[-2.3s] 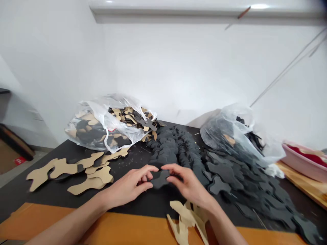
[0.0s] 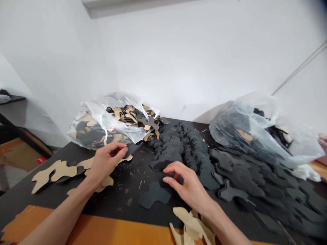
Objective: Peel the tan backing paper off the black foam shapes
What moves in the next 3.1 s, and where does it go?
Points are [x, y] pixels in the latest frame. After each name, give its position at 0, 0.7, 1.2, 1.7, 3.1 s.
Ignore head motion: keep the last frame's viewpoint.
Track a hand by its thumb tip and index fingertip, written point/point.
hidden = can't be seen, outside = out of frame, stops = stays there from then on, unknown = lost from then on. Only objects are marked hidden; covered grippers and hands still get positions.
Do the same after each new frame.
black adhesive foam shape: [130, 150] [159, 185] [157, 193] stops
tan backing paper: hidden hidden hidden [157, 185] [158, 201]
left hand: [126, 149]/[126, 150] [158, 176]/[157, 179] [154, 184]/[154, 188] [153, 189]/[154, 189] [145, 202]/[153, 197]
right hand: [165, 178]/[164, 174] [165, 174]/[167, 178] [160, 181]/[164, 184] [161, 185]/[163, 186] [161, 192]/[163, 188]

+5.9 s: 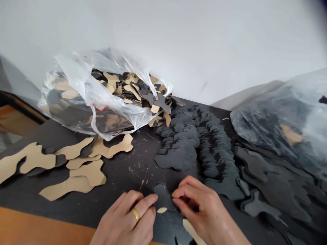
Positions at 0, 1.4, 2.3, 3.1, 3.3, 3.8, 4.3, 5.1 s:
black foam base piece: [165, 218] [165, 218] [165, 218] [162, 222] [161, 211] [160, 212] [170, 225] hidden
black adhesive foam shape: [162, 198] [165, 203] [160, 205] [160, 201] [161, 199] [159, 201] [168, 212] hidden
tan backing paper: [162, 210] outside outside stops
black foam base piece: hidden hidden hidden hidden hidden hidden [182, 172] [171, 162]
tan backing paper: [113, 148] [113, 148] [113, 148] [113, 148] [113, 148] [113, 148] [113, 148] [119, 145]
right hand: [178, 196]/[174, 204] outside [179, 213]/[172, 219] [173, 217]/[179, 213] [173, 214]/[170, 197] [173, 217]/[163, 185] [183, 210]/[173, 213] [184, 173]/[185, 166]

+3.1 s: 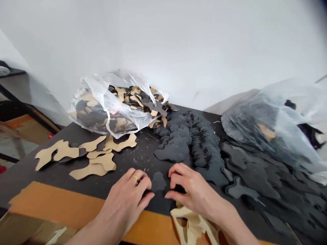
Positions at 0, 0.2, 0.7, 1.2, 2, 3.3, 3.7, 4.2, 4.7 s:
black foam base piece: [159, 193] [159, 187] [158, 186] [164, 189] hidden hidden hidden hidden hidden
black foam base piece: hidden hidden hidden [174, 156] [168, 154] [170, 159] [168, 155] [157, 188] [159, 194]
black adhesive foam shape: [120, 144] [120, 144] [120, 144] [120, 144] [125, 142] [145, 154] [147, 158] [152, 165] [158, 174]
tan backing paper: [120, 144] [120, 144] [120, 144] [120, 144] [126, 141] hidden hidden hidden hidden
left hand: [148, 189]/[148, 191] [146, 191]/[151, 187] [147, 193]/[156, 180] [153, 192]/[165, 176] [132, 146]/[131, 141] [148, 147]/[149, 150] [150, 150]/[149, 154] [155, 157]/[153, 160] [159, 167]/[158, 168]
right hand: [169, 194]/[173, 190] [169, 194]/[167, 179] [169, 195]/[161, 169] [174, 183]/[167, 184] [178, 163]/[178, 156] [175, 163]/[177, 159] [176, 164]/[179, 165] [169, 187]/[172, 174] [163, 169]/[168, 174]

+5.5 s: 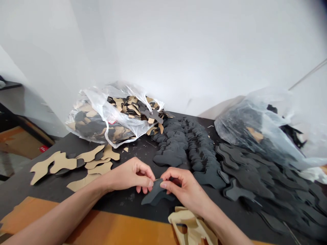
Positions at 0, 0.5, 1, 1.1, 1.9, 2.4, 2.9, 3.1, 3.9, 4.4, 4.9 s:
black adhesive foam shape: [155, 191] [153, 196] [152, 188] [153, 185] [157, 185] [161, 187] [161, 188] [162, 188] [162, 188] [163, 188] [166, 189]
tan backing paper: hidden hidden [155, 178] [155, 180] [163, 191] [166, 197] stops
left hand: [154, 186]/[154, 188] [153, 187]/[152, 190] [154, 180]/[151, 183] [154, 181]/[152, 184] [153, 177]/[151, 177] [154, 198]/[161, 196] [154, 198]/[164, 194] stops
right hand: [160, 183]/[161, 186] [159, 189]/[160, 193] [165, 182]/[161, 182] [167, 182]/[158, 179] [164, 182]/[165, 178] [168, 187]/[169, 185] [171, 188]/[167, 190] [172, 189]/[168, 193] [172, 188]/[167, 192] [173, 185]/[167, 189] [176, 183]/[172, 184]

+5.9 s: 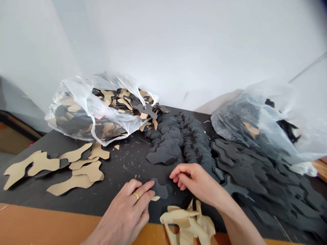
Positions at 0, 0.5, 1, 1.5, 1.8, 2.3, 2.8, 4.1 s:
black adhesive foam shape: [159, 190] [152, 188] [148, 188] [150, 190] [156, 190] stops
tan backing paper: [156, 198] [152, 194] [146, 191] [154, 216] [177, 222] stops
left hand: [144, 198]/[157, 195] [140, 189]/[151, 191] [142, 196]/[153, 187] [141, 197]/[153, 188] [141, 196]/[153, 187] [140, 198]/[149, 200] [141, 198]/[149, 204] [140, 198]/[145, 206]
right hand: [181, 178]/[171, 181] [161, 199]/[157, 201] [158, 192]/[157, 197] [170, 219]/[176, 223] [173, 209]/[185, 200] [166, 194]/[162, 198] stops

